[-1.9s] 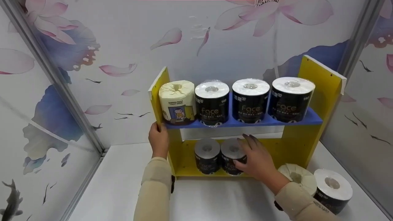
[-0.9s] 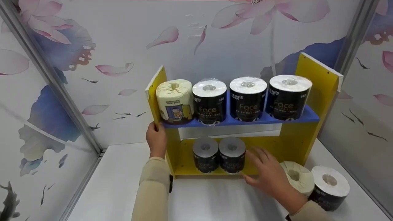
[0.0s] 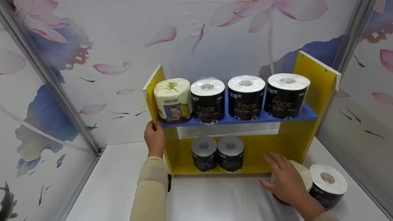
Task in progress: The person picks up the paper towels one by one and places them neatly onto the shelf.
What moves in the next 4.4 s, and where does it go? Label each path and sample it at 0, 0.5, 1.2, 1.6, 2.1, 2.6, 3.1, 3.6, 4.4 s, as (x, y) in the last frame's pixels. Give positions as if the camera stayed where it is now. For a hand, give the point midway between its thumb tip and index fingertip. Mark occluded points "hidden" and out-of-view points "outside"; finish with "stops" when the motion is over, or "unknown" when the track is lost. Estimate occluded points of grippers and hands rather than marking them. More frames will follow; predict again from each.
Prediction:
right hand: (263, 167) (273, 169) (279, 170) (281, 172) stops

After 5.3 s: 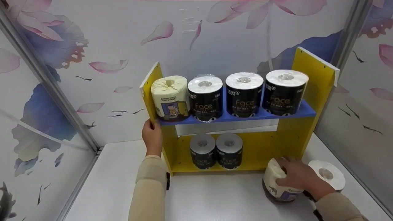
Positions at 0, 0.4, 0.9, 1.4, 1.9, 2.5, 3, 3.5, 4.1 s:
cream-wrapped paper roll with cartoon print: (282, 180) (279, 178) (278, 173) (274, 166) (271, 160) (265, 153) (261, 151) (260, 150) (257, 149)
right hand: (278, 170) (275, 167) (275, 163) (270, 157) (268, 151) (262, 144) (258, 142) (256, 142) (253, 141)

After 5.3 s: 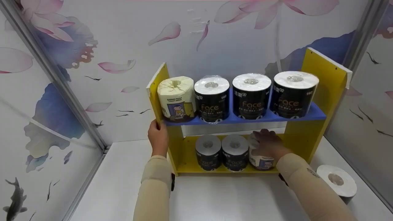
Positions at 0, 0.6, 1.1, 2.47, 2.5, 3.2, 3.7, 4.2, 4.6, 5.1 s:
right hand: (256, 142) (255, 142) (255, 141) (270, 138) (271, 138) (284, 145) (296, 150) (306, 154) (313, 158) (318, 165)

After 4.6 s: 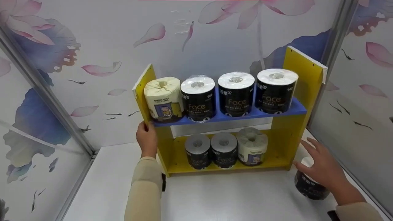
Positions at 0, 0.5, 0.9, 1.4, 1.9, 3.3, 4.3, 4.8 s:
black-wrapped paper roll with white top: (314, 179) (314, 179) (314, 179) (314, 179) (315, 178) (313, 178) (303, 178) (296, 173)
right hand: (297, 151) (302, 157) (307, 163) (310, 167) (310, 169) (309, 170) (298, 171) (292, 167)

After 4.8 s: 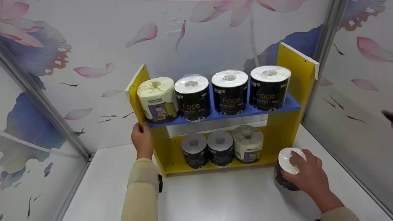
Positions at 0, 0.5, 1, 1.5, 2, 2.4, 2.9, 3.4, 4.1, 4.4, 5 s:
black-wrapped paper roll with white top: (291, 169) (286, 164) (282, 160) (278, 157) (275, 154) (273, 152) (271, 151) (270, 151) (270, 150) stops
right hand: (288, 163) (282, 158) (280, 154) (276, 151) (272, 148) (271, 146) (269, 146) (267, 146) (267, 145) stops

